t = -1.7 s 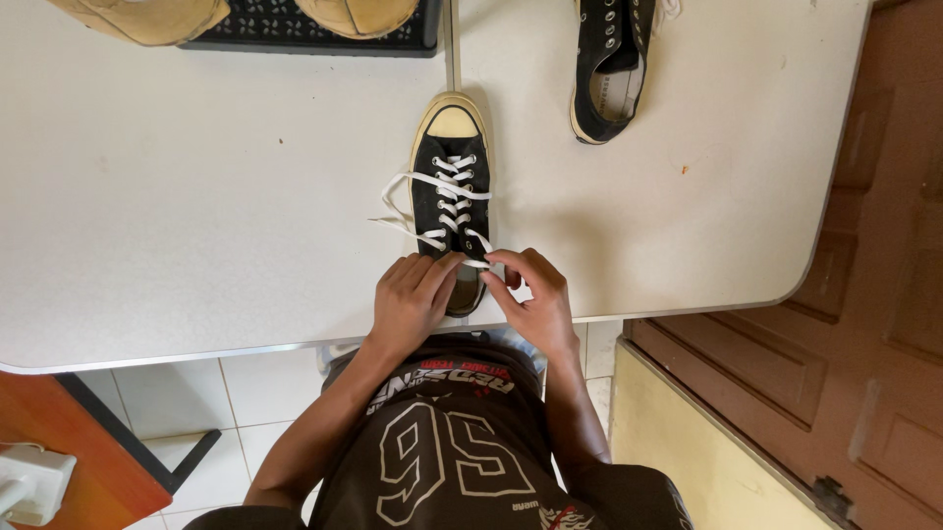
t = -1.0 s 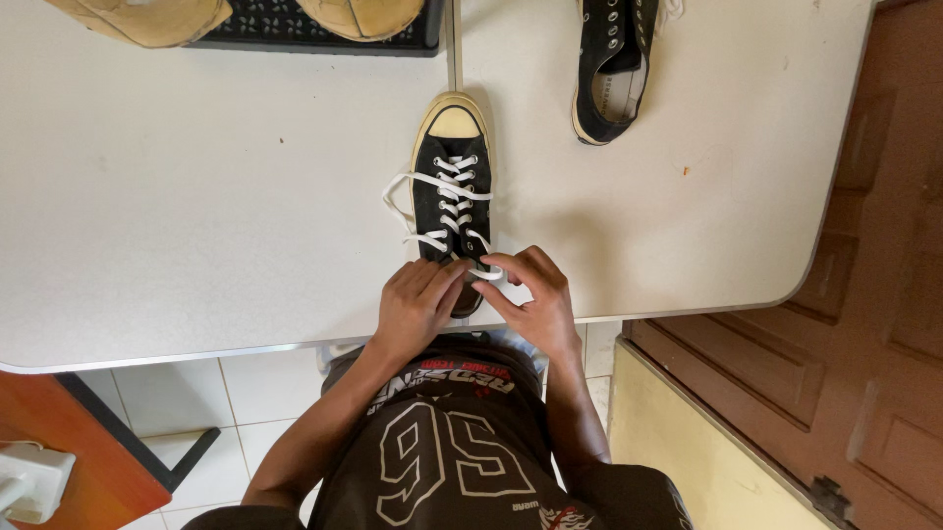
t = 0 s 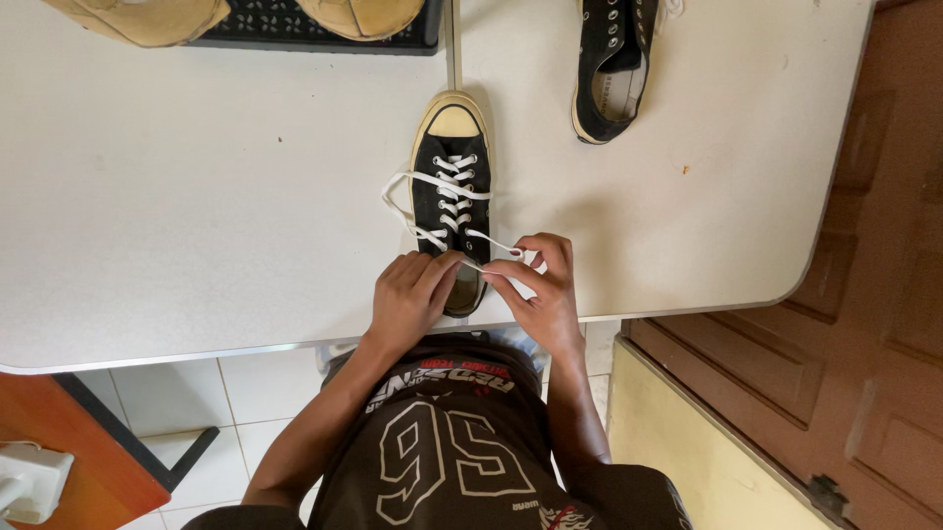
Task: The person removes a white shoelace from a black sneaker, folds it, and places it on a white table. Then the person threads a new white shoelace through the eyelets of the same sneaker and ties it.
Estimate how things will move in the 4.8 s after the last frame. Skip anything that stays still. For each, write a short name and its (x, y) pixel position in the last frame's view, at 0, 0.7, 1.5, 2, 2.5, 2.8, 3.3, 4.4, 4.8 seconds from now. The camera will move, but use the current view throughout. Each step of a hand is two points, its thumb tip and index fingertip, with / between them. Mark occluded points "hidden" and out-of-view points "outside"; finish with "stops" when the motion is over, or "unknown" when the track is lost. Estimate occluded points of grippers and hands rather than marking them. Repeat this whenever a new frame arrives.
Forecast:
left hand: (457, 266)/(457, 253) (460, 270)/(458, 257) (459, 276)/(460, 261) (461, 276)/(462, 262) (461, 276)/(462, 261) (465, 279)/(453, 262) (450, 262)/(427, 232) (451, 263)/(431, 237) (439, 258)/(424, 234)
right hand: (485, 276)/(487, 268) (489, 271)/(492, 264) (478, 279)/(484, 271) (481, 282)/(488, 272) (481, 280)/(488, 270) (489, 273)/(495, 270) (508, 264)/(515, 258) (471, 265)/(481, 247) (476, 253)/(487, 247)

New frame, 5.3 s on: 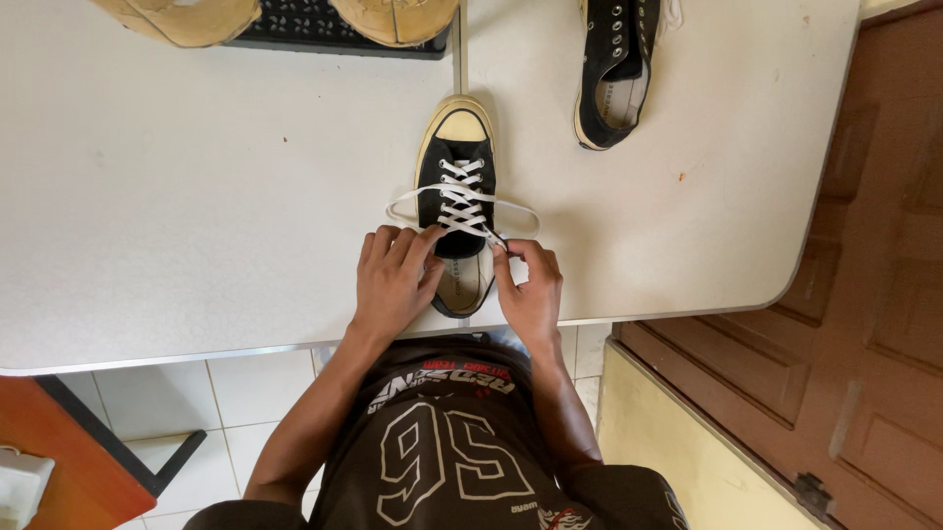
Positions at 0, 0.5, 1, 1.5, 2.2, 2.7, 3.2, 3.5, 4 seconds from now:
left hand: (433, 261)/(437, 227) (451, 261)/(466, 225) (462, 256)/(471, 235) (458, 262)/(462, 247) (457, 269)/(462, 252) (455, 275)/(457, 256) (455, 279)/(456, 265) (462, 284)/(456, 262) (457, 288)/(456, 273)
right hand: (496, 252)/(504, 250) (493, 253)/(504, 246) (493, 254)/(506, 246) (487, 254)/(485, 237) (477, 263)/(477, 254) stops

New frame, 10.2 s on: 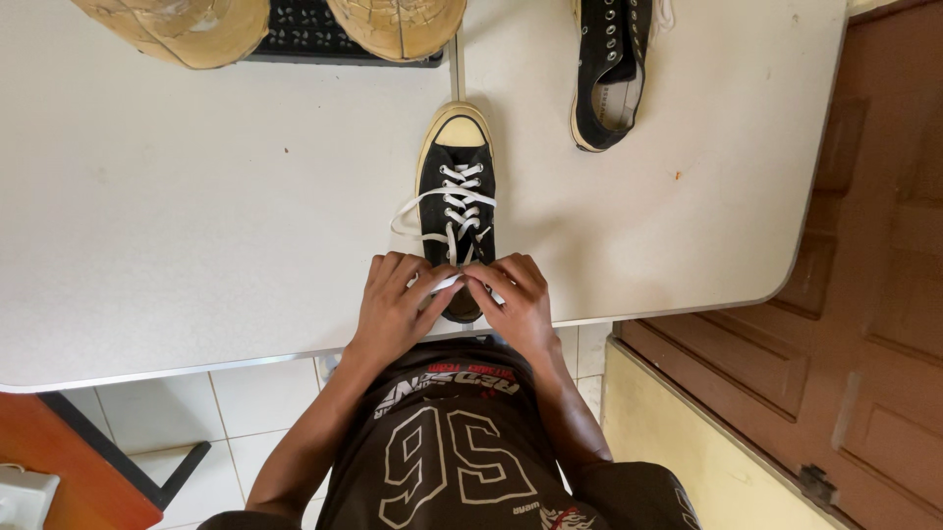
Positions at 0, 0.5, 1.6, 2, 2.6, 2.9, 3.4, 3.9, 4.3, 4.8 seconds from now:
left hand: (456, 288)/(452, 269) (452, 290)/(456, 273) (444, 270)/(446, 259) (385, 220)/(381, 208) (426, 241)/(418, 217) (462, 272)/(440, 233) (444, 267)/(431, 241) (443, 270)/(446, 235) (448, 265)/(454, 240) (462, 261)/(468, 246)
right hand: (470, 278)/(469, 268) (474, 269)/(473, 254) (468, 270)/(471, 256) (468, 264)/(473, 249) (470, 260)/(474, 244) (474, 261)/(475, 243) (481, 265)/(460, 236) (464, 258)/(465, 246) (473, 261)/(474, 248) (479, 259)/(480, 247)

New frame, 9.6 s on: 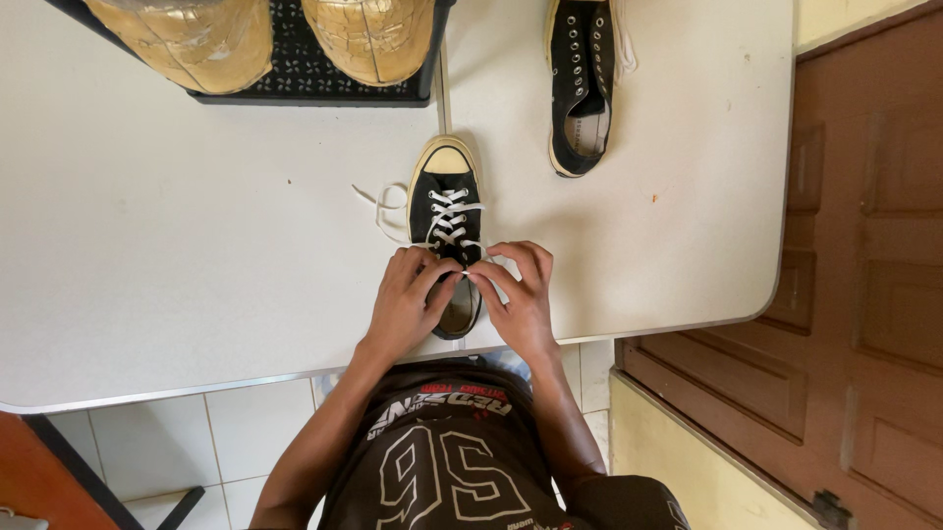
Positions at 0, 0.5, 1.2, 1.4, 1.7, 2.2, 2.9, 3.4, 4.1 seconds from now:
left hand: (455, 283)/(456, 267) (450, 276)/(451, 264) (448, 278)/(449, 262) (449, 279)/(450, 265) (452, 280)/(451, 266) (448, 276)/(449, 263) (450, 278)/(450, 266) (448, 277)/(447, 259) (445, 285)/(433, 264)

